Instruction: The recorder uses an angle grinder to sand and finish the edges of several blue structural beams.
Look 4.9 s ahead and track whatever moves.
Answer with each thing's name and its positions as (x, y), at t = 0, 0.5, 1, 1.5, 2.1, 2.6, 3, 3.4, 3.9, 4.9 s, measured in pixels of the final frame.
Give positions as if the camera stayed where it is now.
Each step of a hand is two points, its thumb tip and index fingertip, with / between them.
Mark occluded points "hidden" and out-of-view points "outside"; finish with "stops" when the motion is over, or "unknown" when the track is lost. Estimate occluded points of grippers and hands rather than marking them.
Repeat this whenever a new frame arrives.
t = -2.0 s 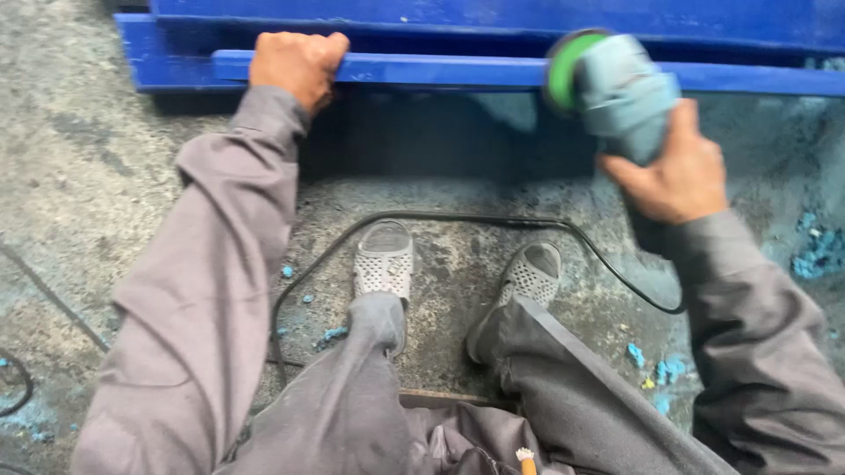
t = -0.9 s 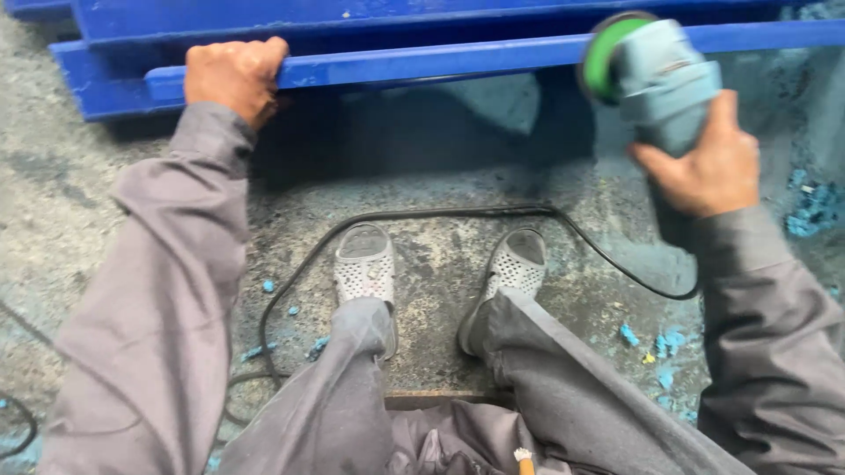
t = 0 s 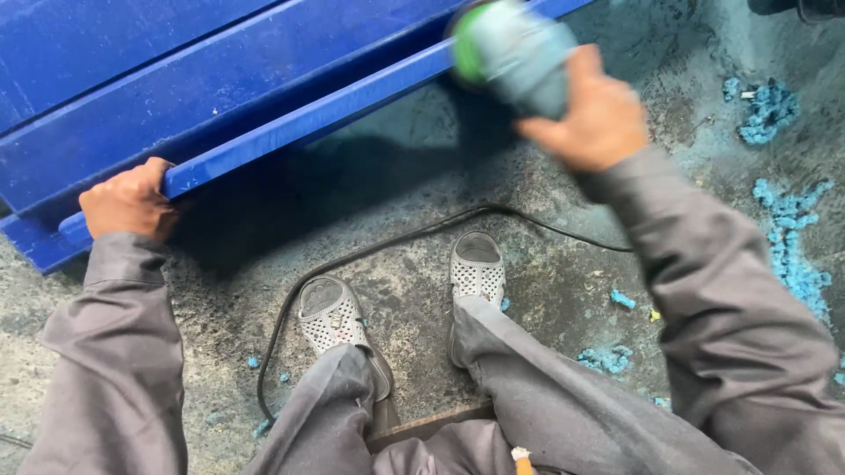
light blue angle grinder with green disc: (535, 73) (637, 58) (315, 163) (195, 210) (334, 160) (387, 175) (237, 195) (202, 212) (414, 173) (704, 251)
long blue beam with drilled holes: (383, 87) (393, 86) (348, 127) (351, 141) (358, 129) (347, 140) (355, 142) (359, 138) (357, 140) (299, 168)
left hand: (195, 197)/(159, 186) (127, 173)/(116, 157) (169, 200)/(142, 174) (181, 204)/(161, 167) (192, 196)/(160, 170) (190, 199)/(153, 178) (188, 199)/(159, 174) (175, 211)/(162, 171) (137, 227)/(133, 190) (187, 247)/(180, 203)
right hand: (526, 123)/(575, 62) (614, 106)/(675, 73) (330, 207)/(329, 126) (227, 253)/(198, 182) (347, 209)/(358, 140) (387, 221)/(399, 148) (269, 239)/(251, 161) (236, 259)/(219, 189) (410, 220)/(445, 168) (674, 277)/(693, 254)

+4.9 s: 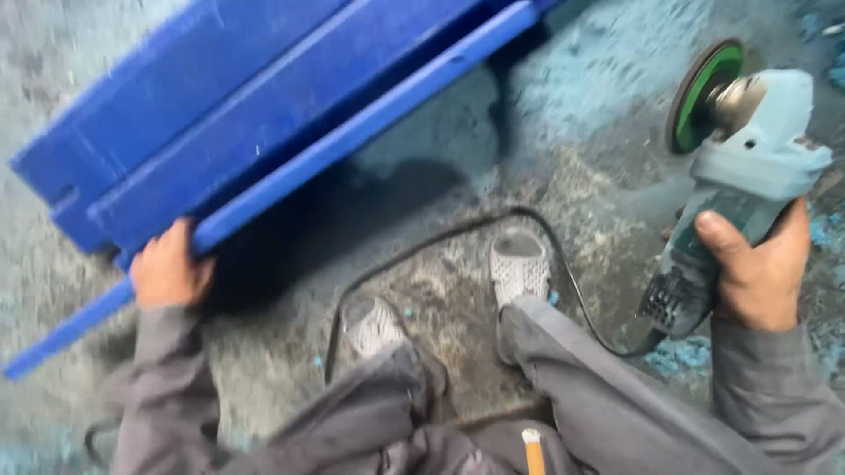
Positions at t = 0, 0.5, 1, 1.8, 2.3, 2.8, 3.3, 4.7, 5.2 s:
light blue angle grinder with green disc: (739, 185) (597, 158) (470, 161) (467, 162) (466, 163) (477, 162) (472, 176) (604, 133) (707, 196)
long blue beam with drilled holes: (297, 172) (205, 193) (183, 198) (190, 186) (190, 185) (194, 186) (184, 195) outside (21, 215)
left hand: (211, 259)/(197, 222) (300, 179)/(288, 145) (289, 183)/(283, 151) (291, 168)/(278, 136) (292, 175)/(279, 139) (290, 178)/(279, 141) (289, 179)/(275, 146) outside unknown
right hand: (695, 224)/(731, 191) (581, 197)/(600, 151) (468, 199)/(467, 132) (469, 205)/(459, 130) (466, 198)/(462, 141) (476, 195)/(472, 139) (467, 207)/(466, 153) (598, 154)/(597, 124) (747, 169)/(694, 175)

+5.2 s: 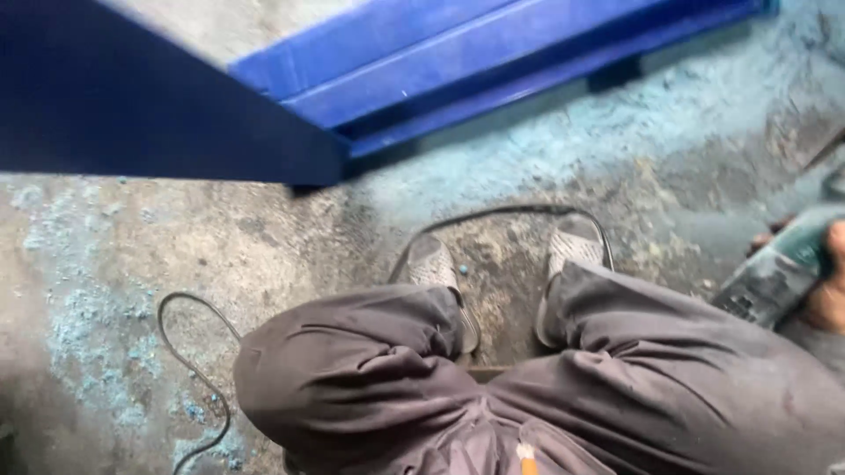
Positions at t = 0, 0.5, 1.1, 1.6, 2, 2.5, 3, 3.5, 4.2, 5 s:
light blue angle grinder with green disc: (792, 257) (788, 197) (744, 200) (732, 210) (717, 195) (730, 192) (700, 179) (576, 176) (693, 141) (665, 145)
long blue beam with drilled holes: (232, 156) (275, 151) (402, 190) (428, 166) (441, 202) (453, 185) (453, 205) (451, 195) stops
right hand: (838, 236)/(780, 236) (773, 228)/(767, 215) (733, 223)/(726, 212) (734, 220)/(720, 220) (707, 209)/(705, 203) (711, 207)/(713, 199) (669, 202)/(709, 169) (565, 211)/(602, 168) (664, 173)/(717, 146) (632, 177)/(683, 154)

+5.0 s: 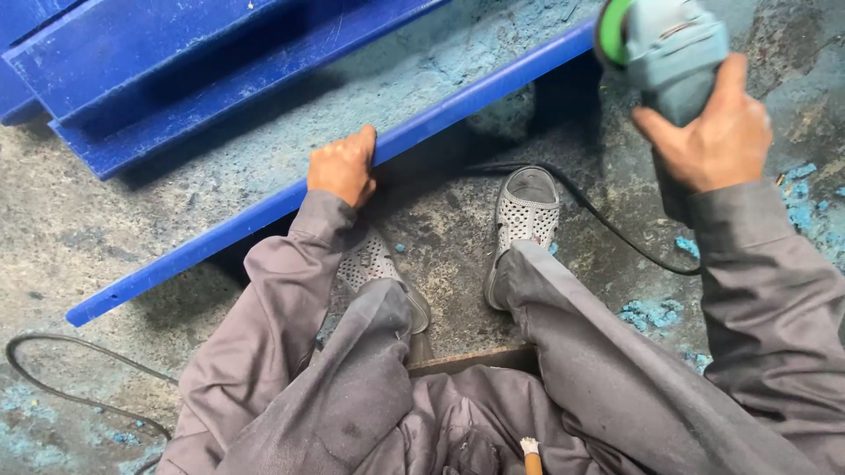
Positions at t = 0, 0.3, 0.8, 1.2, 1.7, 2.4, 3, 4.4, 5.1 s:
light blue angle grinder with green disc: (679, 73) (526, 120) (754, 30) (697, 44) (778, 14) (810, 6) (737, 38) outside (415, 106)
long blue beam with drilled holes: (389, 142) (391, 140) (394, 133) (397, 137) (398, 135) (399, 135) (397, 134) (463, 38) (420, 56)
left hand: (368, 175)/(365, 148) (371, 170)/(368, 145) (375, 159)/(372, 139) (381, 165)/(381, 138) (379, 166)/(381, 140) (379, 166)/(382, 138) (372, 164)/(372, 143) (269, 159)/(255, 139) (275, 145)/(264, 125)
right hand: (629, 120)/(700, 86) (526, 170)/(578, 112) (706, 79)/(795, 32) (663, 109)/(745, 59) (728, 65)/(816, 17) (761, 46)/outside (694, 87)/(770, 53) (702, 39)/outside (429, 161)/(454, 91)

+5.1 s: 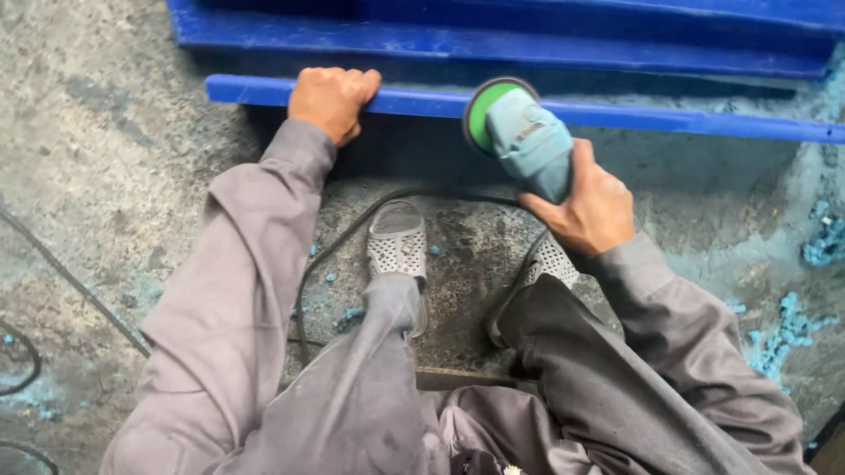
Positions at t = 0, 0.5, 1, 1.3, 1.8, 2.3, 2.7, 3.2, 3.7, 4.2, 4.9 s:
light blue angle grinder with green disc: (533, 148) (521, 148) (759, 174) (679, 172) (478, 154) (728, 174) (716, 170) (760, 171) (613, 153) (638, 139) (461, 129)
long blue beam with drilled holes: (535, 112) (537, 119) (519, 118) (523, 113) (516, 115) (539, 110) (536, 111) (531, 108) (569, 113) (523, 98) (496, 93)
left hand: (353, 114)/(361, 90) (355, 121)/(363, 102) (336, 139)/(338, 111) (337, 132)/(340, 104) (334, 131)/(338, 107) (335, 129)/(341, 102) (337, 127)/(342, 104) (337, 133)/(341, 106) (285, 99)/(286, 76) (304, 101)/(282, 79) (286, 105)/(272, 73)
right hand: (522, 196)/(571, 152) (515, 198)/(558, 146) (720, 200)/(781, 187) (645, 203)/(707, 179) (481, 202)/(514, 145) (690, 203)/(752, 189) (680, 200)/(745, 185) (719, 199)/(785, 188) (595, 196)/(650, 159) (612, 196)/(676, 120) (449, 173)/(487, 129)

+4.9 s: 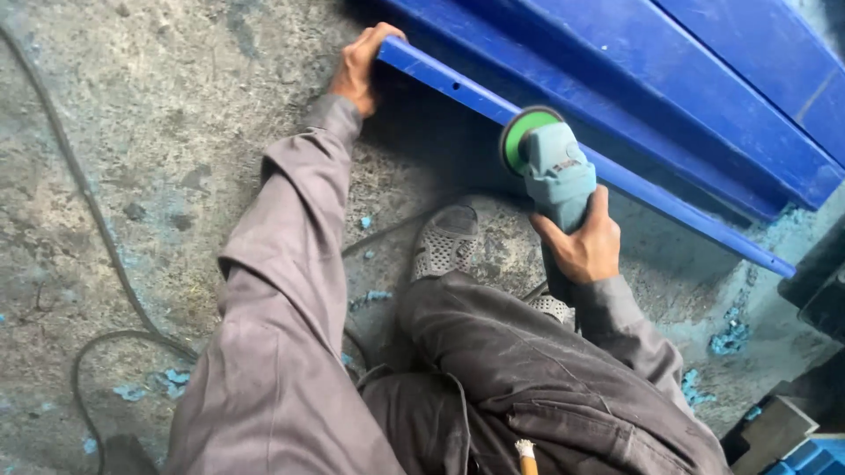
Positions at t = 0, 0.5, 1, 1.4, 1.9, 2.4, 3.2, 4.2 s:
light blue angle grinder with green disc: (560, 182) (444, 123) (543, 207) (457, 122) (498, 158) (590, 205) (583, 199) (578, 213)
long blue beam with drilled holes: (601, 165) (560, 172) (553, 181) (555, 181) (558, 179) (585, 163) (602, 167) (613, 182)
left hand: (382, 75)/(396, 40) (394, 80)/(400, 52) (382, 94)/(397, 59) (390, 85)/(399, 56) (382, 87)/(399, 55) (383, 84)/(390, 55) (385, 74)/(391, 47) (355, 90)/(378, 73)
right hand: (534, 216)/(580, 191) (434, 173)/(480, 124) (517, 232)/(561, 205) (447, 177)/(496, 132) (475, 201)/(530, 164) (561, 228)/(606, 208) (553, 231)/(604, 212) (554, 243)/(599, 229)

